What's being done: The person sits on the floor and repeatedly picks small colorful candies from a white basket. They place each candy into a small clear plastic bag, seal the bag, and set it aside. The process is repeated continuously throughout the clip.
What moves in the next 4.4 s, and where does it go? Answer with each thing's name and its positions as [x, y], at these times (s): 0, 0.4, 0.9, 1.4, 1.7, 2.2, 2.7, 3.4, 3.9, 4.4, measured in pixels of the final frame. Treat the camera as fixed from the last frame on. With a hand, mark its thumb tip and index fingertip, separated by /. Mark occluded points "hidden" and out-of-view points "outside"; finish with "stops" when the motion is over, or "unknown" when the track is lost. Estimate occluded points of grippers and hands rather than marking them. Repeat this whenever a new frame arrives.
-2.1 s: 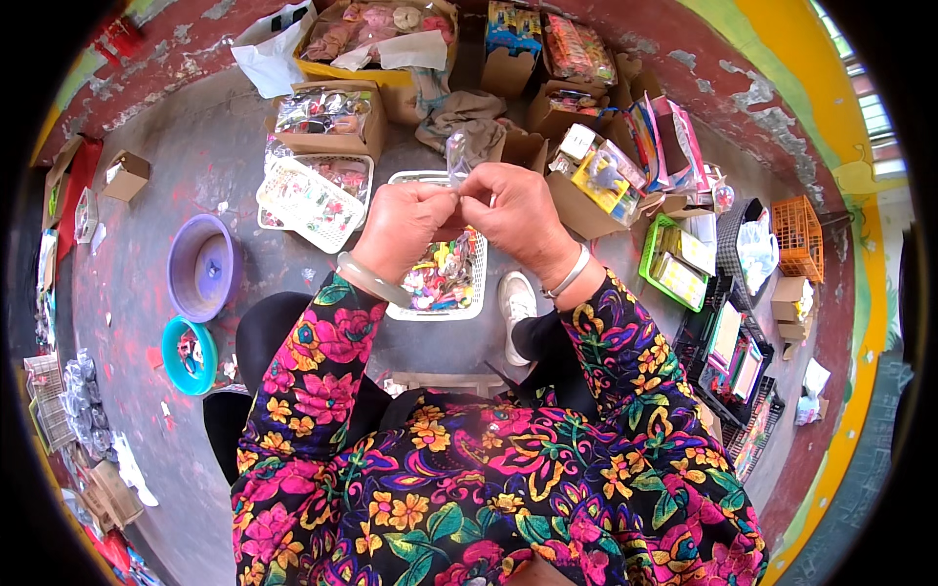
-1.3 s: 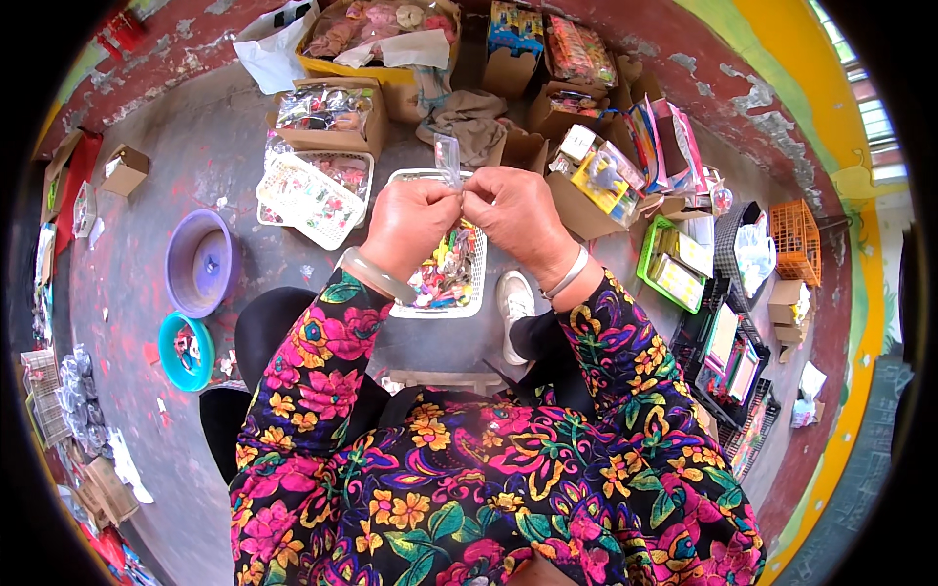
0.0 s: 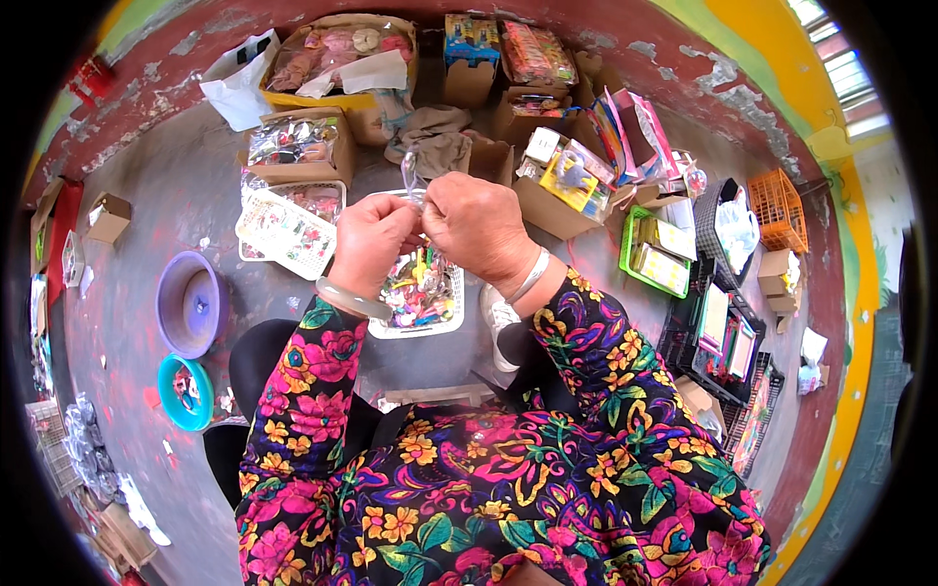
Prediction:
small clear plastic bag: [410, 174] [406, 176] [392, 183] [408, 182] [394, 187] [394, 181] [399, 186] [406, 192] [433, 165] [438, 182]
small pink candy: hidden hidden [445, 193] [419, 214] hidden hidden hidden hidden [419, 151] [425, 171]
left hand: [411, 207]/[418, 213] [411, 209]/[408, 219] [400, 206]/[404, 217] [414, 205]/[420, 216] [415, 204]/[421, 215] [420, 210]/[418, 219] [421, 216]/[423, 223] [430, 218]/[432, 230] [413, 192]/[418, 184] [429, 213]/[433, 210]
right hand: [430, 206]/[441, 204] [430, 214]/[441, 212] [448, 202]/[439, 190] [442, 218]/[441, 215] [447, 217]/[451, 218] [453, 224]/[451, 221] [442, 212]/[439, 207] [446, 215]/[447, 213] [455, 190]/[448, 194] [454, 207]/[453, 211]

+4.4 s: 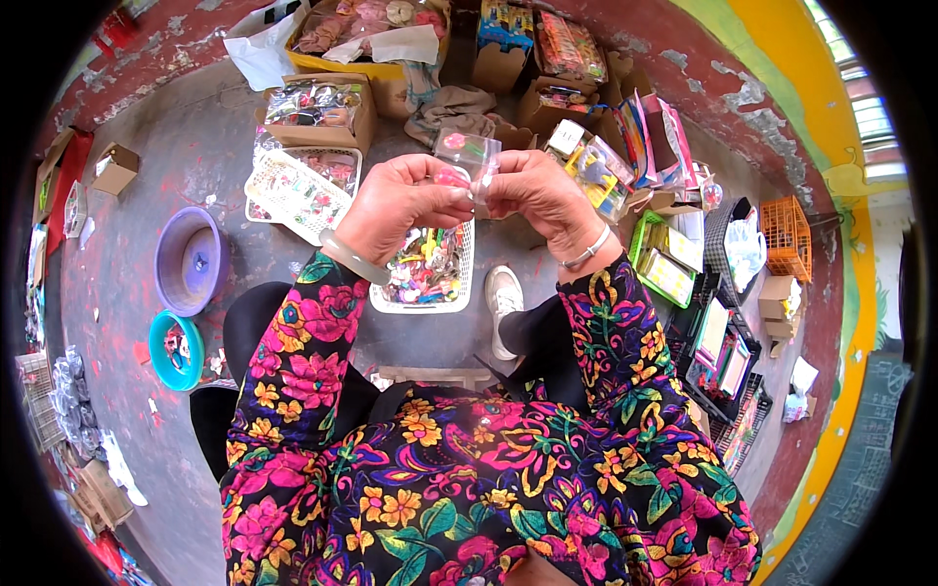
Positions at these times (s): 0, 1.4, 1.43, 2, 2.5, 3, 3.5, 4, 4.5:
small clear plastic bag: [466, 155] [459, 173] [458, 174] [458, 185] [457, 182] [457, 168] [442, 168] [454, 163] [369, 175]
small pink candy: [454, 142] [476, 199] [476, 200] hidden hidden hidden [443, 204] [463, 195] hidden
left hand: [454, 185]/[457, 183] [450, 191]/[444, 191] [450, 189]/[445, 190] [453, 189]/[452, 186] [458, 187]/[454, 194] [444, 166]/[453, 170] [422, 148]/[434, 157] [439, 160]/[447, 164] [359, 181]/[363, 174]
right hand: [479, 182]/[478, 187] [478, 175]/[469, 169] [478, 174]/[469, 169] [474, 173]/[470, 171] [470, 176]/[472, 176] [471, 168]/[465, 174] [471, 164]/[459, 171] [479, 158]/[471, 163] [465, 164]/[455, 167]

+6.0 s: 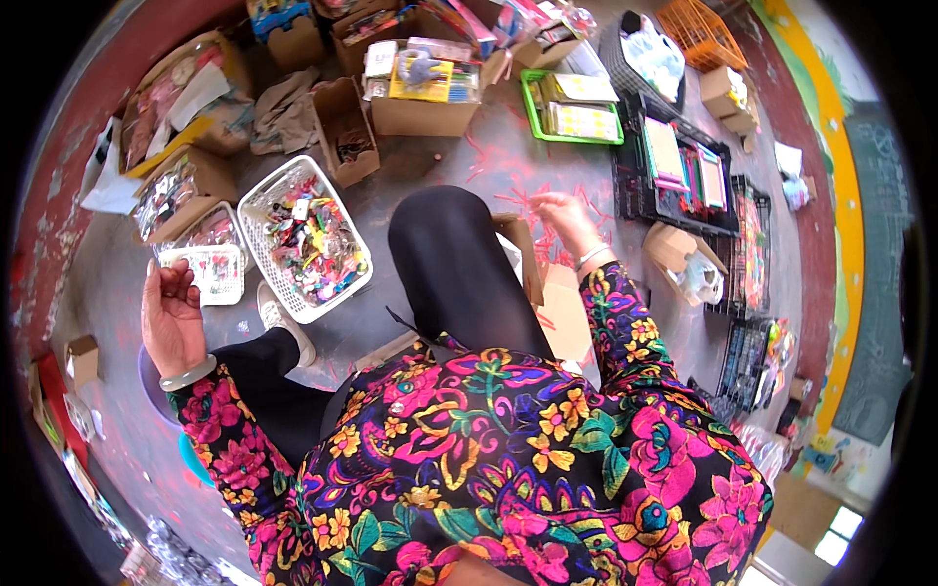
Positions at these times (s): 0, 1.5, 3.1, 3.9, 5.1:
small clear plastic bag: hidden hidden [275, 227] [270, 223] [246, 223]
left hand: [150, 270]/[165, 275] [210, 241]/[227, 245] [236, 220]/[244, 214] [233, 215]/[234, 207] [245, 219]/[241, 211]
right hand: [537, 208]/[531, 202] [494, 233]/[500, 231] [252, 214]/[255, 214] [248, 200]/[253, 206] [248, 216]/[247, 215]

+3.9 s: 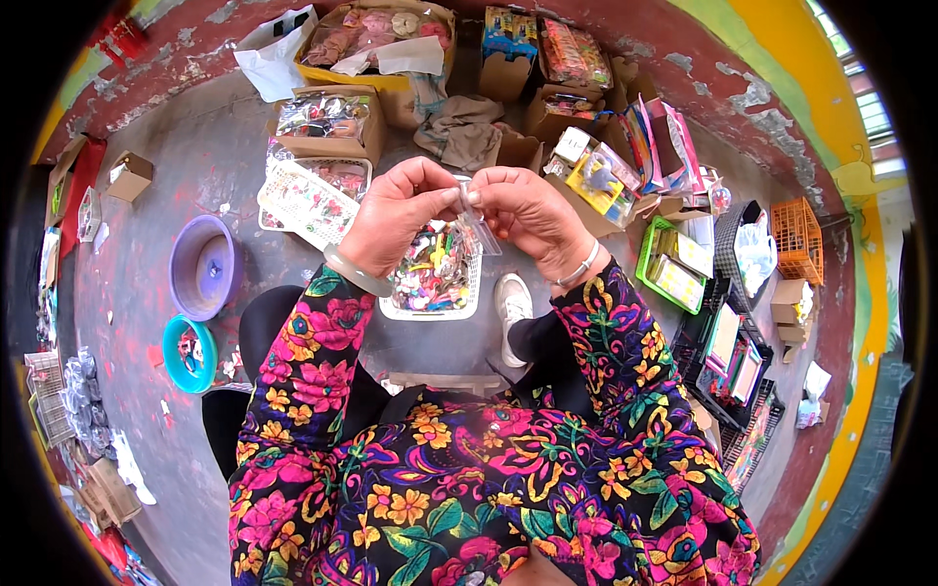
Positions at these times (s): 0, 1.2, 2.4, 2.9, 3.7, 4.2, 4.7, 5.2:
small clear plastic bag: [478, 223] [442, 204] [462, 144] [469, 158] [459, 167] [458, 160] [440, 145] [465, 162]
left hand: [449, 191]/[452, 186] [435, 199]/[437, 190] [413, 160]/[420, 154] [440, 185]/[453, 180] [442, 195]/[452, 191] [441, 186]/[454, 185] [426, 169]/[433, 181] [444, 189]/[446, 196]
right hand: [477, 192]/[474, 199] [458, 202]/[455, 200] [467, 162]/[459, 154] [477, 167]/[472, 173] [469, 175]/[471, 187] [466, 168]/[469, 180] [449, 180]/[468, 173] [449, 182]/[453, 192]

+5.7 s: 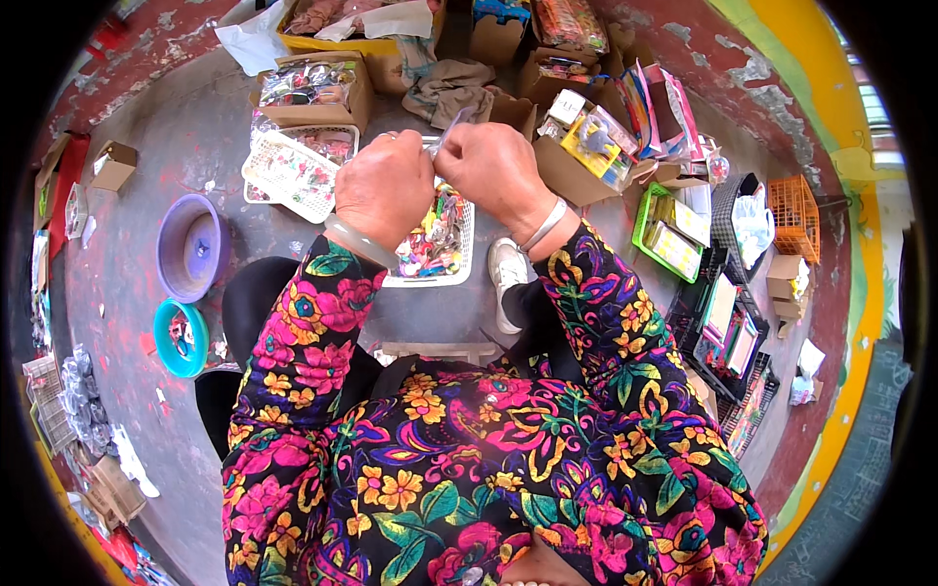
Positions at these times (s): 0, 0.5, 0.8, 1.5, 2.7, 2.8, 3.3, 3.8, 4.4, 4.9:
small clear plastic bag: [453, 127] [411, 112] [430, 117] [436, 117] [438, 139] [438, 146] [436, 152] [447, 165] [435, 157] [445, 152]
small pale wrapped candy: hidden hidden hidden hidden [446, 148] [442, 157] [447, 165] [452, 172] hidden hidden
left hand: [421, 153]/[411, 152] [370, 121]/[368, 117] [386, 125]/[388, 123] [391, 128]/[390, 126] [408, 142]/[406, 145] [412, 149]/[411, 149] [420, 155]/[417, 152] [431, 161]/[426, 163] [422, 138]/[425, 145] [421, 134]/[424, 141]
right hand: [447, 152]/[455, 156] [422, 164]/[418, 171] [448, 201]/[445, 201] [449, 211]/[449, 210] [467, 136]/[465, 126] [454, 144]/[455, 137] [460, 152]/[453, 146] [458, 154]/[451, 147] [456, 147]/[450, 137] [450, 155]/[448, 143]

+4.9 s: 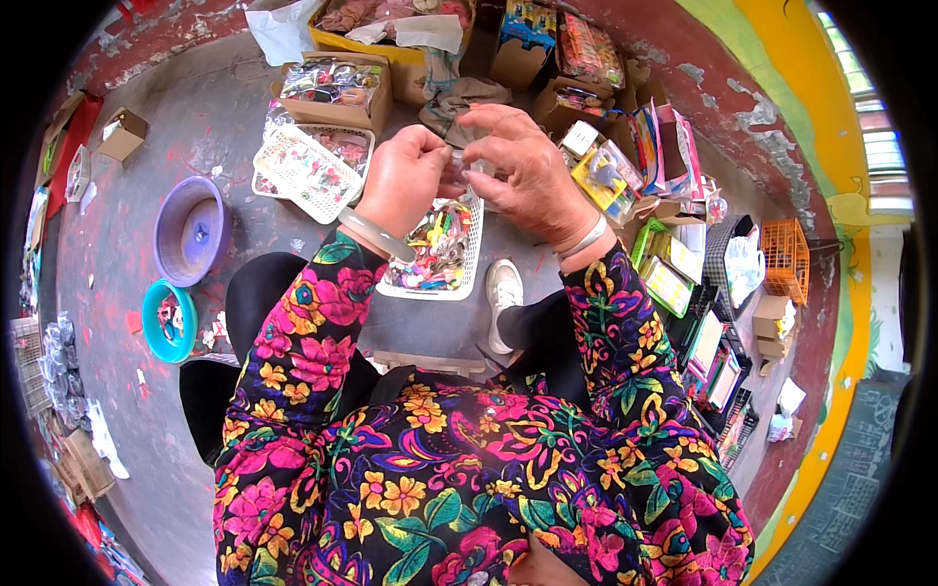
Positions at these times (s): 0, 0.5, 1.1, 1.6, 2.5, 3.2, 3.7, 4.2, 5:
small clear plastic bag: [469, 168] [479, 193] [472, 162] [468, 164] [471, 179] [462, 111] [449, 140] [456, 141] [452, 122]
left hand: [449, 148]/[450, 155] [457, 160]/[459, 165] [464, 156]/[466, 149] [463, 160]/[462, 159] [457, 151]/[466, 156] [446, 141]/[454, 135] [455, 151]/[463, 149] [462, 156]/[467, 155] [464, 150]/[469, 156]
right hand: [477, 172]/[476, 160] [482, 179]/[481, 174] [487, 161]/[483, 157] [484, 159]/[479, 158] [488, 149]/[482, 156] [507, 127]/[498, 123] [493, 153]/[482, 156] [495, 168]/[485, 170] [484, 154]/[482, 152]

